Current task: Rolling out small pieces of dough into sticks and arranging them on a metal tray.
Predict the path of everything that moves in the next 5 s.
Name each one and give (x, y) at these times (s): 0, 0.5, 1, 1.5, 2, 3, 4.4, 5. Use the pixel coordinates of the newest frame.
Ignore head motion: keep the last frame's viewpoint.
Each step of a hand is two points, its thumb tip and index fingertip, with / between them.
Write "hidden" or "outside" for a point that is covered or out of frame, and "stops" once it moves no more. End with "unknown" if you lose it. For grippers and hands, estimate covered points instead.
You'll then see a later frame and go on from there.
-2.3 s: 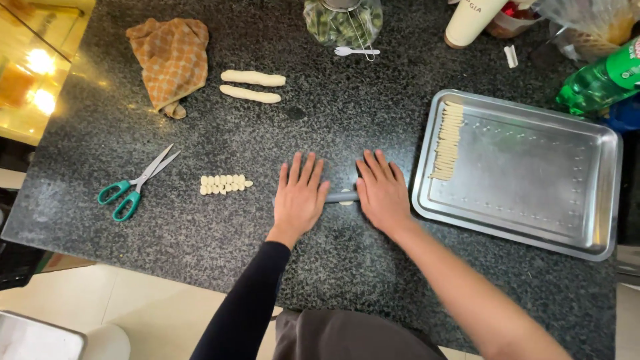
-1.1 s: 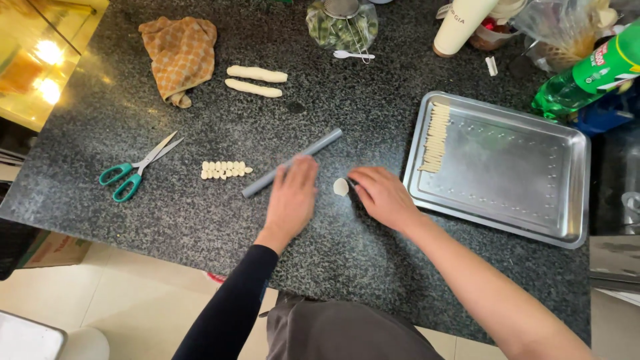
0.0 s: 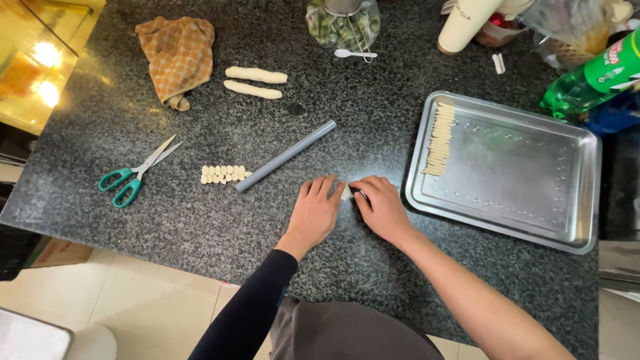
small dough piece: (346, 193) (345, 195) (343, 199) (343, 199) (342, 197) (342, 195) (342, 205) (346, 207)
left hand: (337, 202)/(341, 181) (338, 204)/(340, 184) (335, 208)/(337, 189) (335, 212)/(337, 188) (337, 215)/(337, 194) (336, 221)/(336, 195) (336, 207)/(336, 200) (352, 231)/(348, 205)
right hand: (356, 195)/(354, 185) (351, 204)/(345, 185) (348, 213)/(345, 192) (347, 213)/(346, 192) (345, 216)/(345, 193) (345, 224)/(344, 200) (347, 208)/(346, 202) (356, 234)/(353, 210)

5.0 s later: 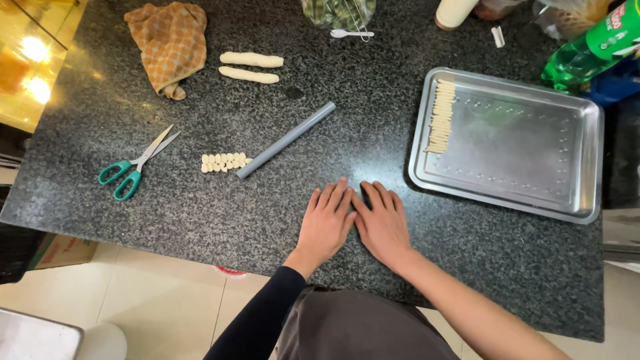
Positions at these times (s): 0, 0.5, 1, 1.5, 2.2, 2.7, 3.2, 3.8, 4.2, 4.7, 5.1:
left hand: (354, 214)/(348, 189) (351, 217)/(345, 189) (345, 210)/(343, 183) (346, 197)/(343, 172) (344, 215)/(340, 187) (347, 204)/(345, 179) (343, 205)/(341, 178) (341, 214)/(338, 187) (336, 194)/(337, 180) (337, 195)/(339, 184) (342, 190)/(342, 186)
right hand: (357, 217)/(353, 193) (355, 218)/(354, 191) (359, 212)/(358, 184) (352, 199)/(352, 171) (358, 217)/(361, 187) (356, 209)/(356, 181) (357, 211)/(358, 183) (360, 218)/(362, 189) (360, 195)/(359, 184) (361, 198)/(362, 184) (363, 192)/(365, 188)

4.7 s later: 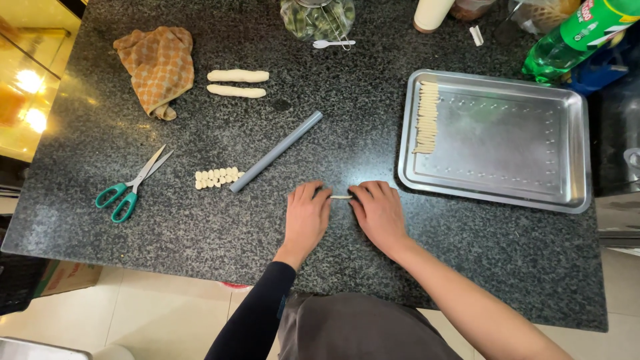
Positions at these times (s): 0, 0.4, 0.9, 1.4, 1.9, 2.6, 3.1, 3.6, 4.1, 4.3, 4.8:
small dough piece: (340, 197) (342, 195) (418, 166) (427, 153) (427, 152) (428, 152) (423, 158) stops
left hand: (328, 202)/(329, 191) (333, 197)/(332, 193) (408, 165)/(409, 159) (419, 150)/(417, 146) (419, 148)/(417, 144) (415, 152)/(418, 142) (395, 158)/(396, 143) (207, 177)/(205, 164) (188, 199)/(186, 186) (182, 191)/(185, 175) (179, 198)/(183, 195)
right hand: (352, 204)/(352, 189) (353, 197)/(355, 193) (435, 166)/(437, 162) (443, 152)/(445, 149) (444, 151)/(445, 150) (450, 154)/(450, 148) (449, 158)/(450, 144) (289, 151)/(287, 138) (200, 198)/(193, 185) (201, 202)/(187, 186) (201, 203)/(185, 186)

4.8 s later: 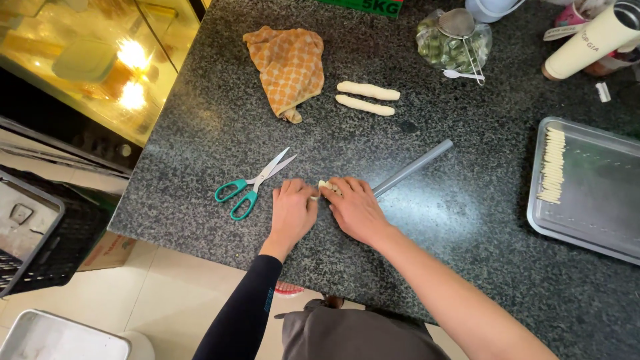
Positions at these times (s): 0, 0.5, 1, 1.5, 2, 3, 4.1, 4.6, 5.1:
gray rolling pin: (399, 176) (399, 176) (399, 176) (399, 176) (399, 176) (399, 176) (439, 222) (441, 213) (449, 212)
small dough piece: (323, 185) (351, 192) (460, 219) (478, 232) (474, 229) (465, 223) (466, 216) (461, 216) (465, 223)
left hand: (311, 199)/(315, 197) (346, 195)/(348, 185) (459, 224)/(454, 215) (473, 234)/(466, 229) (453, 226)/(456, 220) (456, 241)/(460, 217) (451, 228)/(456, 203) (451, 200)/(446, 172) (457, 207)/(450, 174)
right hand: (335, 209)/(323, 189) (356, 199)/(354, 195) (457, 222)/(455, 219) (487, 231)/(479, 221) (490, 228)/(487, 220) (464, 244)/(466, 218) (478, 228)/(481, 206) (475, 197)/(476, 174) (484, 198)/(490, 175)

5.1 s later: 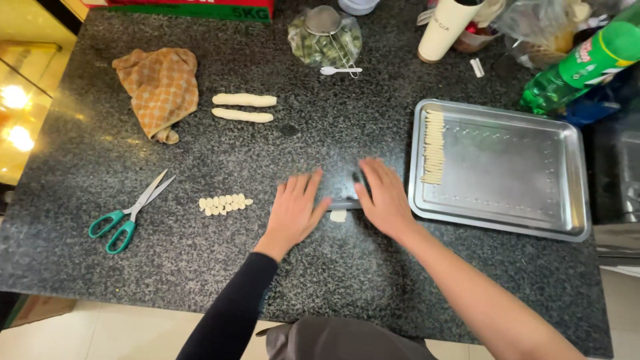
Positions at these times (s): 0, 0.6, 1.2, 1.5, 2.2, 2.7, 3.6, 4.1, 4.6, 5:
gray rolling pin: (334, 205) (327, 205) (327, 221) (320, 217) (303, 196) stops
left hand: (329, 201)/(318, 168) (331, 202)/(326, 186) (330, 221)/(327, 195) (313, 229)/(313, 213) (337, 229)/(341, 212) (337, 227)/(339, 205) (334, 234)/(338, 209) (335, 237)/(337, 212) (336, 239)/(336, 215) (335, 242)/(336, 217)
right hand: (358, 186)/(363, 163) (359, 193)/(361, 186) (359, 215)/(360, 189) (371, 218)/(377, 194) (351, 231)/(351, 212) (348, 234)/(347, 209) (346, 241)/(346, 215) (345, 243)/(345, 218) stops

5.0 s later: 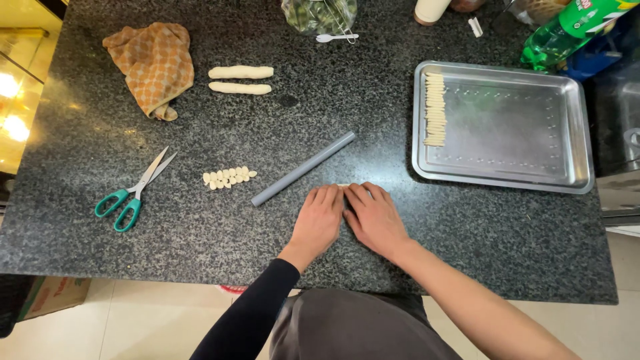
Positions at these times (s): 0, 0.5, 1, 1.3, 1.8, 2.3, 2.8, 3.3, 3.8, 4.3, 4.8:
small dough piece: (343, 186) (345, 187) (346, 189) (347, 192) (348, 194) (355, 191) (362, 190) (368, 189) (370, 192) (371, 179) (368, 182)
left hand: (339, 212)/(339, 188) (341, 214)/(341, 187) (343, 216)/(341, 190) (344, 215)/(342, 193) (343, 215)/(342, 198) (351, 195)/(349, 190) (372, 216)/(365, 189) (366, 216)/(364, 187) (366, 215)/(362, 187) (370, 200)/(367, 173) (365, 200)/(360, 173)
right hand: (348, 215)/(347, 190) (350, 217)/(349, 192) (352, 219)/(349, 194) (353, 216)/(351, 196) (354, 215)/(351, 197) (362, 196)/(361, 189) (375, 218)/(372, 192) (374, 218)/(375, 190) (377, 220)/(381, 191) (375, 202)/(376, 175) (375, 204)/(378, 176)

